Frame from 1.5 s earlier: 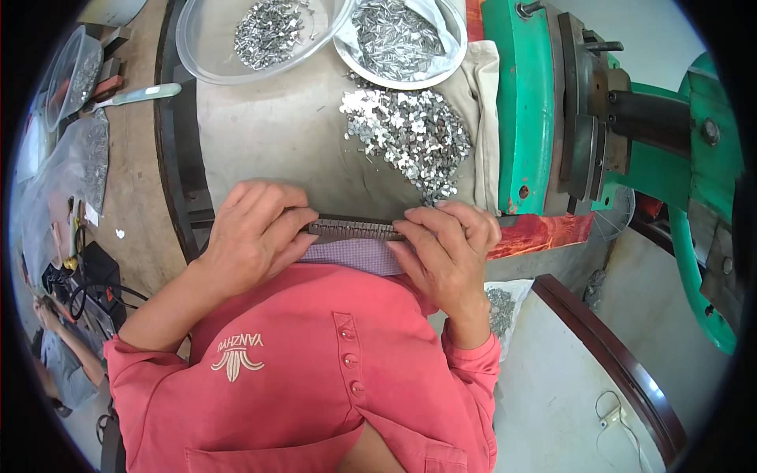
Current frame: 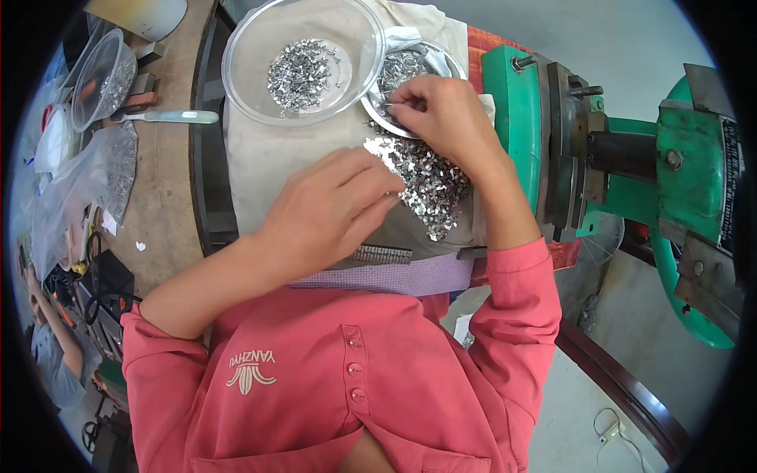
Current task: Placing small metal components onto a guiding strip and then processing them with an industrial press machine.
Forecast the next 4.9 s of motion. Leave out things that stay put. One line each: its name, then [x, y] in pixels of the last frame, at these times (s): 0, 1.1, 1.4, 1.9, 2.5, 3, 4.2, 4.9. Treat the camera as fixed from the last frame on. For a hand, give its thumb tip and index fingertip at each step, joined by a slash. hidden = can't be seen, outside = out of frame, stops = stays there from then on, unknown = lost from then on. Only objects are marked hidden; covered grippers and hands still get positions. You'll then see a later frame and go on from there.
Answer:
slotted metal guide strip: [374, 253] [374, 253] [374, 253] [374, 253] [360, 252] [365, 252] [343, 254] [346, 250]
pinch of thin metal pins: [388, 104] [433, 69] [434, 54] [427, 81] [360, 217] [368, 216] [331, 241] [341, 242]
left hand: [377, 206]/[394, 188] [412, 71]/[406, 59] [424, 58]/[415, 62] [409, 92]/[409, 78] [318, 259]/[323, 237] [322, 261]/[326, 238] [323, 261]/[311, 247] [326, 261]/[314, 248]
right hand: [396, 109]/[397, 101] [436, 69]/[418, 74] [441, 55]/[423, 61] [440, 72]/[430, 77] [368, 223]/[372, 216] [370, 227]/[375, 218] [341, 244]/[347, 237] [351, 246]/[356, 237]

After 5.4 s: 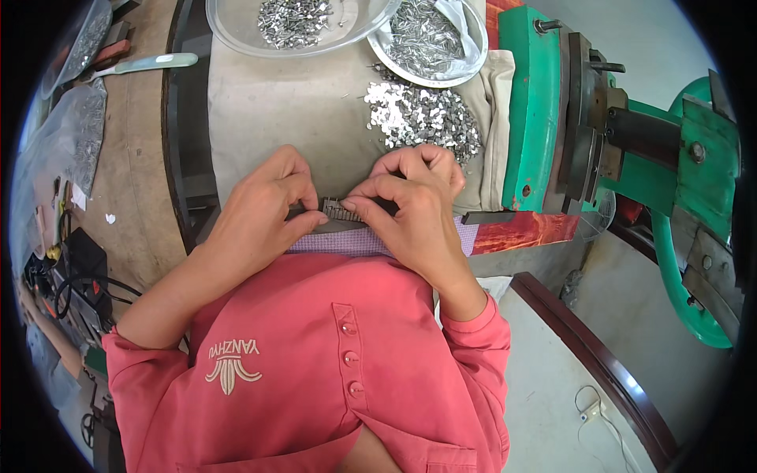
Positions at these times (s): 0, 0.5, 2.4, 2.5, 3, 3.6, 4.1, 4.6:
slotted metal guide strip: [347, 212] hidden [357, 211] [357, 211] [363, 211] stops
pinch of thin metal pins: [341, 202] [355, 204] [383, 207] [383, 207] [403, 209] hidden hidden hidden
right hand: [353, 208]/[359, 200] [364, 211]/[369, 199] [393, 213]/[399, 205] [394, 213]/[400, 205] [411, 213]/[413, 203] [488, 232]/[501, 221] [485, 232]/[499, 213] [484, 235]/[496, 219]

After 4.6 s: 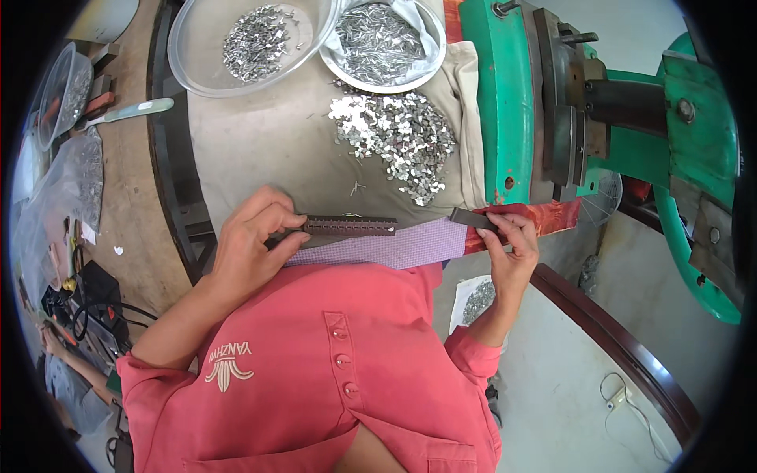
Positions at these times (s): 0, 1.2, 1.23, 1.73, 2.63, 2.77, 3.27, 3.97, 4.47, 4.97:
right hand: [480, 232]/[490, 214] [401, 242]/[398, 232] [402, 245]/[398, 231] [401, 241]/[397, 230] [404, 243]/[399, 235] [410, 232]/[412, 224] [398, 220]/[400, 213] [398, 218]/[402, 214] [404, 236]/[405, 226] [411, 242]/[411, 234]

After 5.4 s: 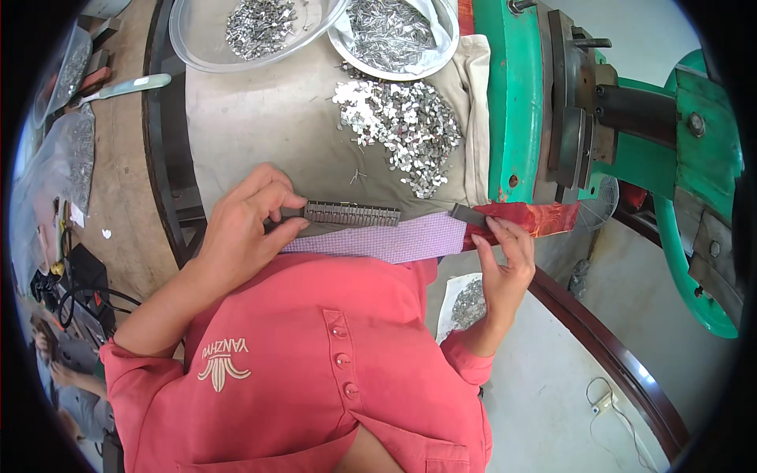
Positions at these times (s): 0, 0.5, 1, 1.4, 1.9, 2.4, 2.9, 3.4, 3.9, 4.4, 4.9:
slotted metal guide strip: [351, 214] [350, 214] [335, 205] [336, 205] [350, 207] [374, 222] [587, 187] [564, 205] [570, 152] [577, 148] [590, 155]
flat dark metal bar: [474, 219] [474, 241] [335, 217] [337, 216] [349, 219] [374, 229] [594, 191] [571, 209] [569, 138] [575, 139] [587, 153]
left hand: [297, 226]/[292, 206] [287, 208]/[281, 204] [295, 204]/[280, 204] [300, 213]/[288, 209] [301, 222]/[288, 211] [319, 228]/[330, 205] [578, 146]/[595, 141] [567, 169]/[572, 164] [533, 192]/[571, 183] [532, 193]/[569, 186] [523, 94]/[539, 83]
right hand: [478, 236]/[491, 222] [470, 258]/[489, 239] [368, 230]/[367, 206] [371, 229]/[370, 205] [387, 228]/[398, 205] [401, 243]/[415, 226] [579, 218]/[595, 218] [553, 238]/[566, 238] [552, 211]/[570, 192] [576, 157]/[578, 142] [594, 184]/[592, 172]

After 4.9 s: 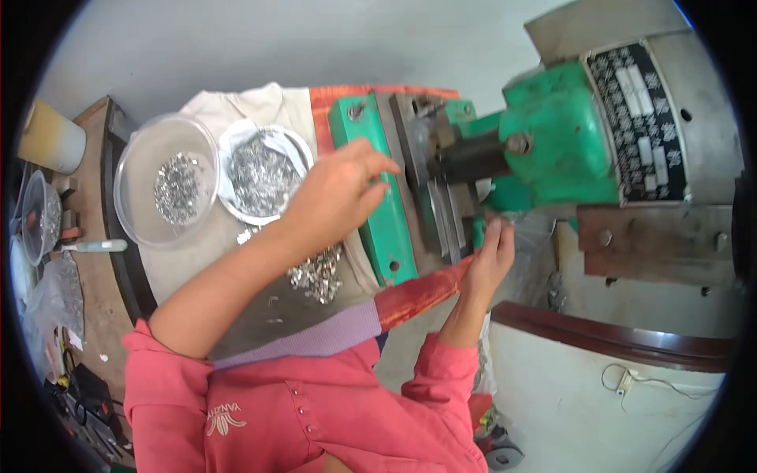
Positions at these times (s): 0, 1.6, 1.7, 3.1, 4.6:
left hand: [377, 187]/[390, 169] [414, 171]/[407, 172] [411, 171]/[403, 173] [357, 214]/[366, 196] [420, 227]/[436, 186]
right hand: [491, 222]/[489, 210] [490, 288]/[483, 284] [489, 290]/[483, 286] [424, 259]/[424, 254] [453, 187]/[457, 187]

